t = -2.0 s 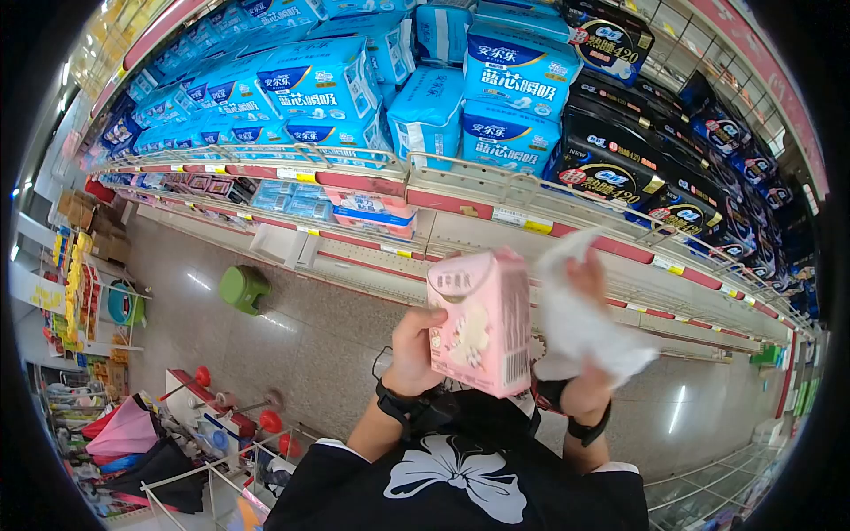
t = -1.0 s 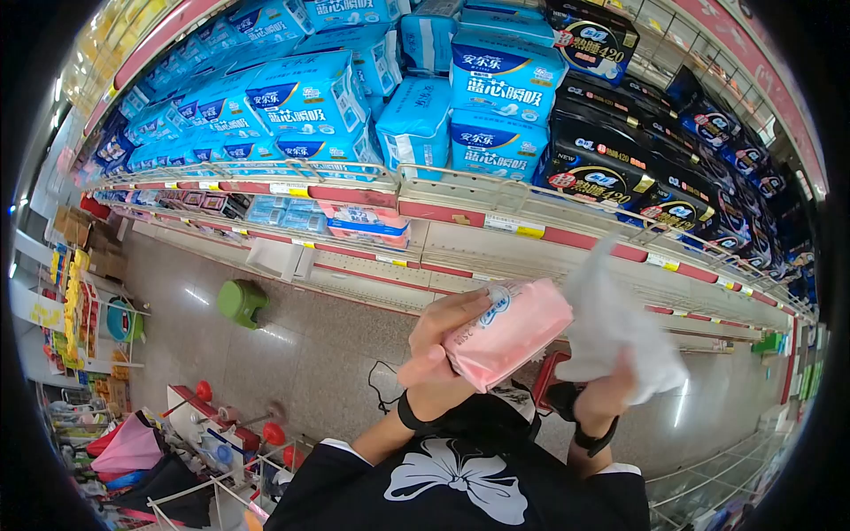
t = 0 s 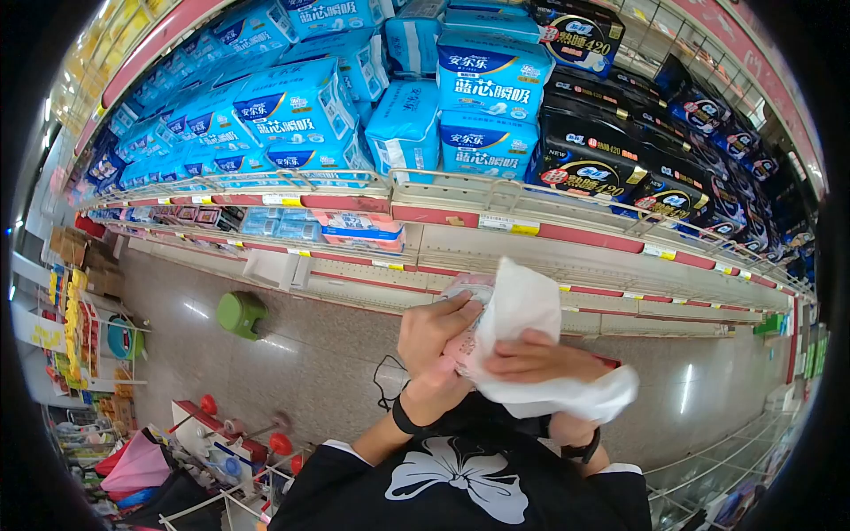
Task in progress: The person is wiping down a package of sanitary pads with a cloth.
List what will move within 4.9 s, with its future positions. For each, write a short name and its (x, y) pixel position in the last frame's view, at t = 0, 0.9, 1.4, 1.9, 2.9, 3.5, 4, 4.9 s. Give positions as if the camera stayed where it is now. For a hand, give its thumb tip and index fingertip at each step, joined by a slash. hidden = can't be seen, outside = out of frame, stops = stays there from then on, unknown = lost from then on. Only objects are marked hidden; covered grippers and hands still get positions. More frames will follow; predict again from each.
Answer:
pink sanitary pad pack: (467, 325) (486, 319) (485, 318) (481, 326) (487, 353) (476, 294) (525, 304) (490, 289)
white wiping cloth: (531, 342) (543, 350) (529, 361) (546, 322) (536, 323) (567, 304) (589, 279) (470, 350)
left hand: (495, 339)/(474, 321) (489, 332)/(470, 298) (500, 339)/(463, 311) (492, 337)/(460, 309) (464, 318)/(481, 290) (433, 290)/(458, 268) (516, 358)/(509, 313) (494, 336)/(461, 288)
right hand: (569, 418)/(512, 375) (523, 374)/(525, 335) (512, 392)/(493, 358) (536, 343)/(524, 305) (534, 363)/(517, 312) (570, 331)/(556, 297) (552, 313)/(567, 269) (500, 410)/(479, 377)

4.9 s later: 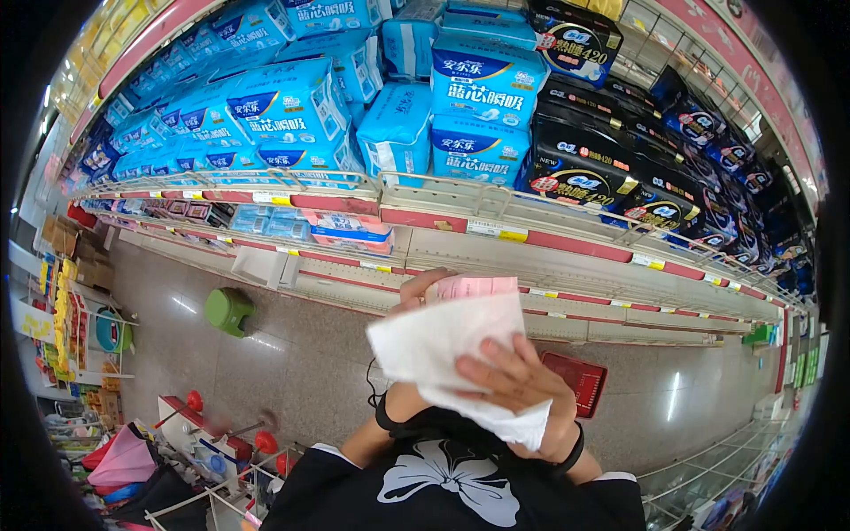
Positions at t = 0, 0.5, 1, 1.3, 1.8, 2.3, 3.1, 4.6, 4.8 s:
pink sanitary pad pack: (475, 295) (474, 333) (434, 286) (454, 352) (467, 335) (523, 328) hidden outside outside
white wiping cloth: (454, 356) (559, 313) (502, 361) (493, 312) (534, 384) (583, 369) hidden hidden hidden
left hand: (479, 342)/(447, 293) (497, 345)/(422, 299) (461, 329)/(413, 267) (405, 294)/(460, 274) (403, 292)/(452, 268) (489, 302)/(578, 285) (473, 344)/(471, 302) (468, 318)/(468, 300) (465, 317)/(466, 299)
right hand: (482, 415)/(462, 383) (610, 340)/(584, 295) (575, 375)/(569, 333) (488, 382)/(471, 338) (548, 399)/(532, 385) (592, 347)/(578, 307) unknown

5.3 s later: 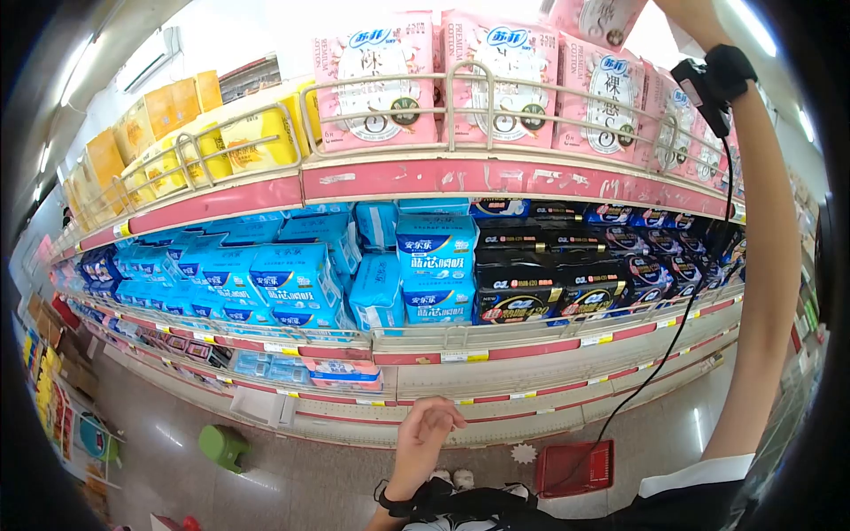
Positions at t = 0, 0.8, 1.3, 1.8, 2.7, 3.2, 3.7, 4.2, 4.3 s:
white wiping cloth: hidden (531, 419) (531, 419) (519, 422) (499, 446) (434, 430) (483, 452) (520, 418) (518, 419)
pink sanitary pad pack: (595, 17) (491, 443) (460, 439) (455, 440) (436, 443) (416, 450) (429, 441) (420, 443) (422, 444)
left hand: (449, 417)/(450, 405) (481, 442)/(487, 405) (413, 419)/(452, 409) (413, 419)/(452, 408) (379, 419)/(430, 408) (391, 428)/(426, 412) (379, 423)/(428, 411) (360, 428)/(404, 411) (363, 427)/(403, 411)
right hand: outside (528, 425)/(522, 410) (529, 414)/(555, 381) (516, 426)/(522, 407) (539, 468)/(490, 452) (420, 468)/(424, 429) (520, 454)/(502, 442) (576, 422)/(559, 397) (575, 425)/(558, 398)

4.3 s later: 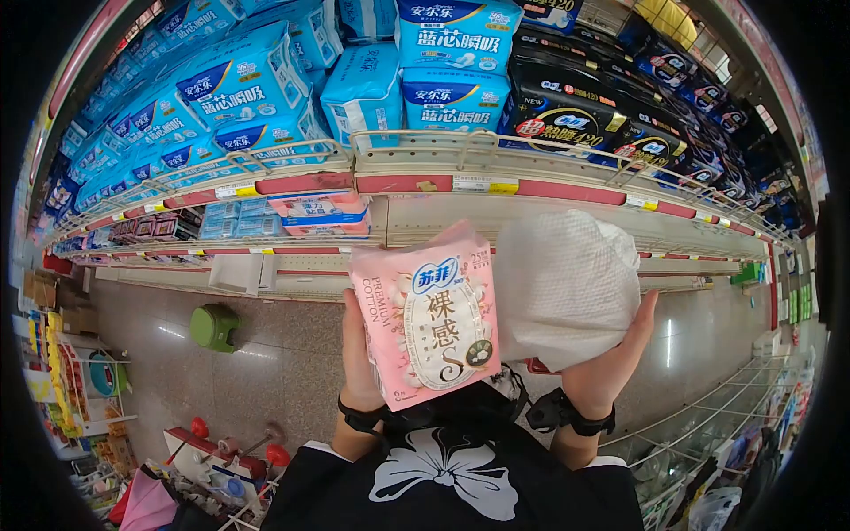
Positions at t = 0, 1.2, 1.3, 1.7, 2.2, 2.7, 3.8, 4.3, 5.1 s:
white wiping cloth: (566, 288) (558, 343) (602, 307) (474, 302) (568, 283) (477, 332) (526, 233) (561, 339) (513, 311)
pink sanitary pad pack: (428, 320) (432, 331) (436, 330) (424, 332) (433, 317) (410, 300) (441, 320) (437, 317) (418, 310)
left hand: (336, 295)/(399, 265) (340, 300)/(421, 271) (342, 299)/(424, 270) (360, 292)/(440, 270) (376, 291)/(402, 256) (356, 289)/(363, 255) (447, 322)/(327, 280) (440, 313)/(338, 282) (445, 309)/(350, 280)
right hand: (644, 314)/(621, 268) (579, 356)/(600, 349) (610, 343)/(650, 329) (503, 364)/(472, 316) (597, 333)/(588, 279) (513, 347)/(472, 304) (533, 279)/(557, 239) (556, 384)/(572, 284) (512, 360)/(493, 293)

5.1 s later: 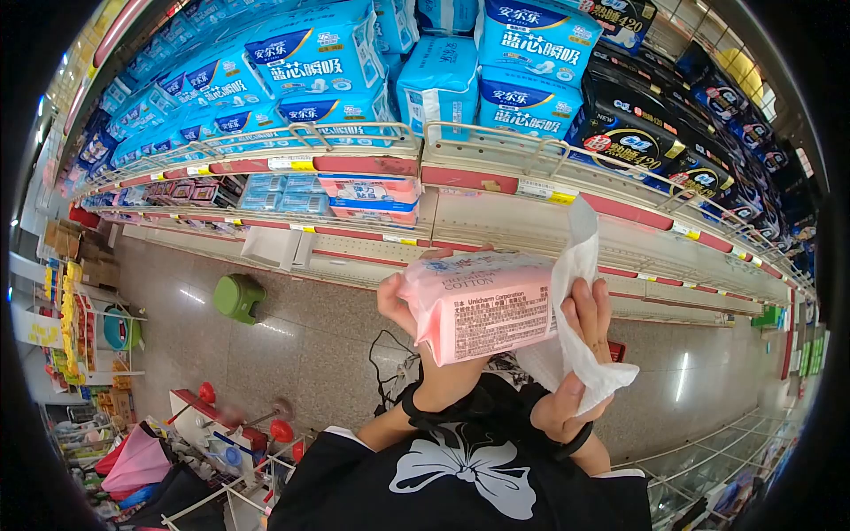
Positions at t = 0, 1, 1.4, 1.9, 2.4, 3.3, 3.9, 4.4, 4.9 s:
white wiping cloth: (575, 319) (562, 296) (587, 301) (599, 326) (594, 308) (490, 285) (655, 307) (548, 333) (570, 313)
pink sanitary pad pack: (483, 307) (465, 268) (524, 292) (523, 322) (519, 305) (451, 325) (487, 335) (482, 323) (480, 300)
left hand: (507, 309)/(421, 268) (504, 309)/(397, 245) (506, 344)/(423, 240) (504, 380)/(460, 259) (500, 343)/(457, 245) (414, 289)/(471, 261) (385, 321)/(449, 275) (407, 320)/(476, 271) (396, 326)/(440, 259)
right hand: (567, 366)/(559, 299) (553, 316)/(543, 282) (605, 296)/(586, 286) (598, 352)/(603, 319) (605, 324)/(594, 302) (482, 360)/(467, 319) (692, 359)/(702, 324) (548, 395)/(508, 348) (558, 320)/(542, 280)

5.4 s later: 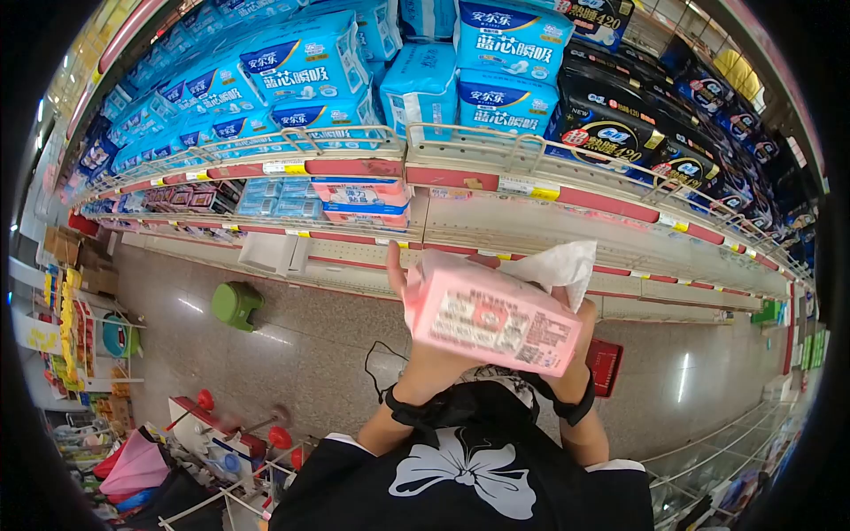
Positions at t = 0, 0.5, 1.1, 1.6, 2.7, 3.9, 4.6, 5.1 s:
white wiping cloth: (558, 268) (596, 284) (517, 297) (600, 307) (489, 291) (576, 306) (579, 324) (525, 274)
pink sanitary pad pack: (491, 316) (468, 319) (439, 305) (452, 300) hidden (491, 336) (496, 318) (483, 315)
left hand: (504, 339)/(413, 251) (462, 313)/(444, 265) (484, 301)/(409, 276) (477, 296)/(384, 263) (498, 326)/(467, 279) (499, 365)/(448, 272) (487, 333)/(424, 257) (479, 327)/(409, 260)
right hand: (541, 301)/(534, 290) (598, 325)/(611, 296) (493, 372)/(491, 305) (610, 348)/(627, 310) (496, 372)/(468, 336) (534, 399)/(544, 332) (538, 384)/(544, 312) (553, 298)/(513, 278)

